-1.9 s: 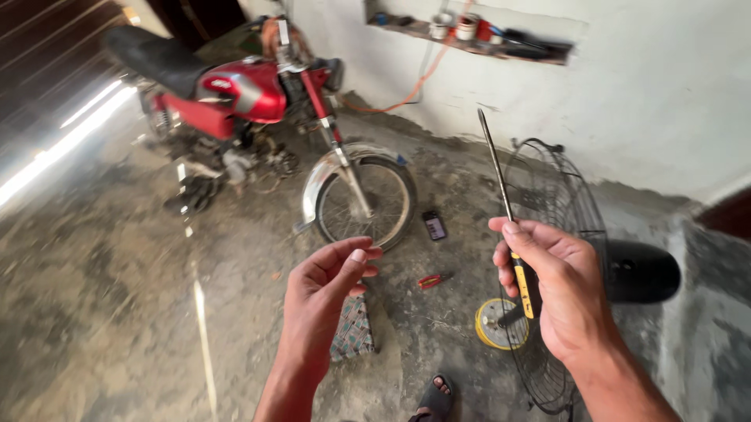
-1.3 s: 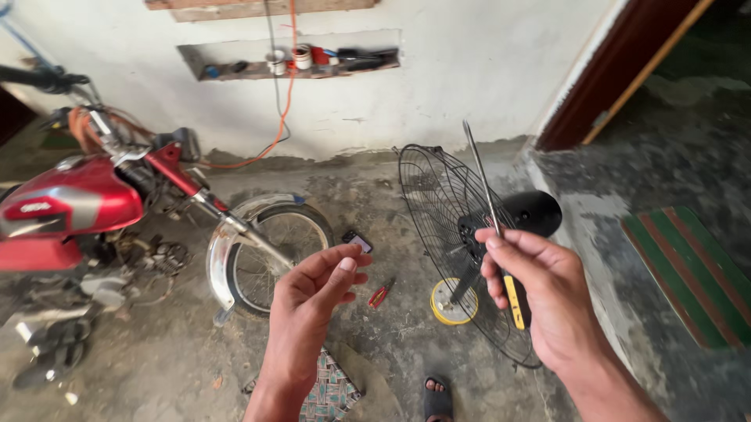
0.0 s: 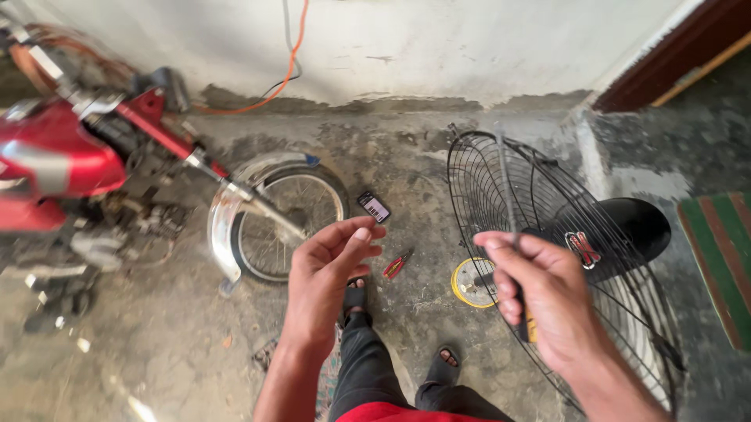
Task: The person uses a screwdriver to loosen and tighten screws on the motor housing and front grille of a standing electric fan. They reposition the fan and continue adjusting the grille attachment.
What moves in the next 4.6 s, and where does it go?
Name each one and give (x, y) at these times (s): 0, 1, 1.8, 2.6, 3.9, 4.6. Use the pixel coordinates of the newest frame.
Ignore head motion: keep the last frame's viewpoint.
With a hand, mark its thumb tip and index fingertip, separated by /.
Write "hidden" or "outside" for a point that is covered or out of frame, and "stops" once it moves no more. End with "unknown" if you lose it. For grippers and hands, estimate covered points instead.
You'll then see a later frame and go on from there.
screwdriver with yellow and black handle: (516, 244) outside outside outside (540, 351) (517, 277)
black wire rear fan grille: (552, 258) (552, 258) (552, 258) (552, 258) (534, 294) (475, 206)
left hand: (361, 234)/(373, 225) (515, 234)/(512, 244) (611, 409)/(626, 398) outside (486, 327)/(517, 326) (418, 250)/(443, 217)
right hand: (496, 249)/(479, 244) (680, 397)/(683, 378) outside/(635, 414) (584, 379)/(572, 355) (523, 328)/(524, 310) (467, 255)/(492, 247)

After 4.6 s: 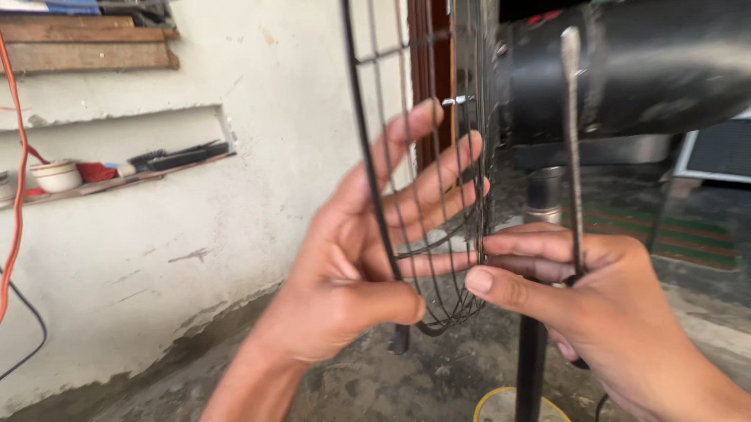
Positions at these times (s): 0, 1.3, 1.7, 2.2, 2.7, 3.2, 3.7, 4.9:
screwdriver with yellow and black handle: (576, 217) (651, 405) outside outside outside outside outside (673, 385)
black wire rear fan grille: (428, 129) (489, 316) stops
left hand: (413, 291)/(409, 111) (487, 375)/(487, 387) outside outside outside outside (645, 414)/(647, 409) (485, 176)/(483, 174)
right hand: (483, 277)/(494, 252) (621, 401)/outside outside outside outside outside outside/(651, 421) outside/(597, 417)

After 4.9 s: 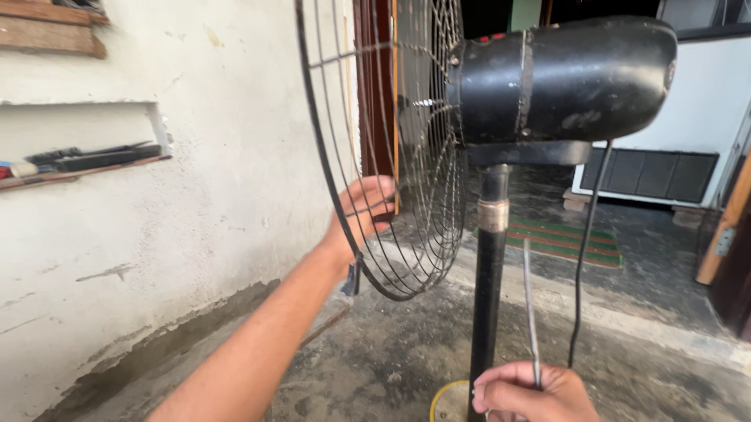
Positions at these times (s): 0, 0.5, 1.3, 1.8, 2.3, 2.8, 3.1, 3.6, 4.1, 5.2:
screwdriver with yellow and black handle: (534, 346) (590, 130) (547, 135) (506, 139) (514, 141) (505, 144) (511, 142) (516, 140) (501, 144) (513, 137)
black wire rear fan grille: (393, 123) (384, 84) (392, 102) (403, 97) (424, 91) (415, 92) (422, 91) (418, 90) (409, 91) (413, 86)
left hand: (385, 189)/(386, 189) (416, 141)/(436, 138) (420, 160)/(429, 144) (430, 165)/(436, 143) (445, 153)/(447, 133) (447, 140)/(452, 125) (454, 142)/(458, 124) (445, 137)/(456, 126) (444, 141)/(456, 128) (446, 134)/(457, 127)
right hand: (485, 387)/(485, 384) (508, 166)/(507, 161) (483, 147)/(485, 149) (452, 151)/(455, 143) (468, 143)/(472, 137) (465, 141)/(468, 141) (467, 140)/(467, 142) (468, 144)/(466, 141) (462, 144)/(463, 145) (466, 135)/(467, 152)

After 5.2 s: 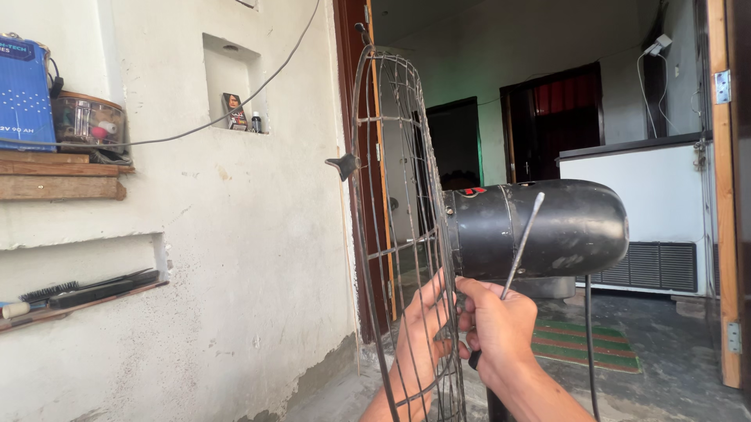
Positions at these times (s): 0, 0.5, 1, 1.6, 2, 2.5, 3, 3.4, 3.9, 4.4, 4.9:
left hand: (445, 289)/(453, 274) (445, 287)/(458, 285) (445, 288)/(461, 286) (439, 289)/(457, 290) (437, 288)/(456, 289) (437, 287)/(454, 282) (437, 293)/(454, 287) (431, 289)/(451, 290) (431, 288)/(452, 294) (424, 286)/(451, 289) (425, 287)/(449, 288)
right hand: (462, 282)/(466, 298) (461, 280)/(466, 302) (463, 281)/(467, 302) (459, 282)/(462, 296) (460, 280)/(461, 295) (460, 278)/(462, 296) (456, 279)/(459, 295) (457, 281)/(459, 304) (456, 278)/(457, 298) (454, 276)/(451, 292) (454, 280)/(455, 300)

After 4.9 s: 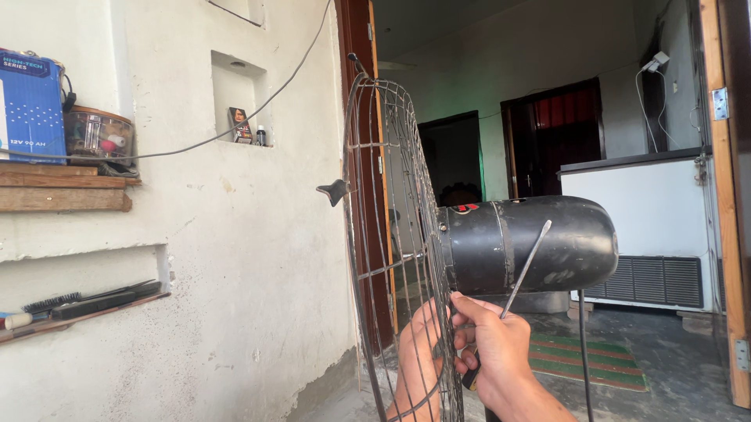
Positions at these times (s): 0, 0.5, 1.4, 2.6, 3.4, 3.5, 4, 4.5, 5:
screwdriver with yellow and black handle: (508, 305) (511, 302) (525, 302) (517, 300) (517, 296) (513, 296) (518, 295) (512, 295) (522, 296)
black wire rear fan grille: (399, 257) (404, 258) (416, 260) stops
left hand: (429, 302)/(454, 303) (444, 306)/(456, 297) (450, 304)/(472, 303) (443, 312)/(460, 300) (446, 309)/(464, 300) (446, 309)/(463, 299) (443, 309)/(465, 301) (440, 303)/(457, 298) (440, 308)/(459, 297)

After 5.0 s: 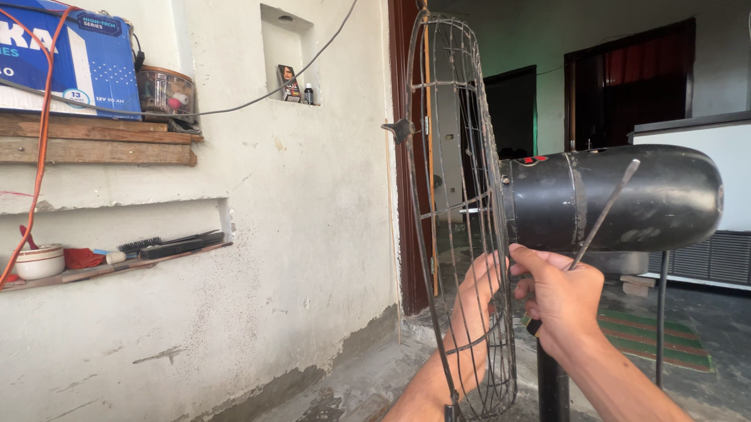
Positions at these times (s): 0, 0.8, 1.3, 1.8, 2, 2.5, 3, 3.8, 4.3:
left hand: (494, 256)/(512, 248) (496, 261)/(512, 261) (502, 258)/(522, 256) (495, 256)/(513, 259) (495, 257)/(513, 256) (501, 258)/(517, 254) (500, 257)/(517, 256) (489, 254)/(514, 263) (493, 252)/(495, 254)

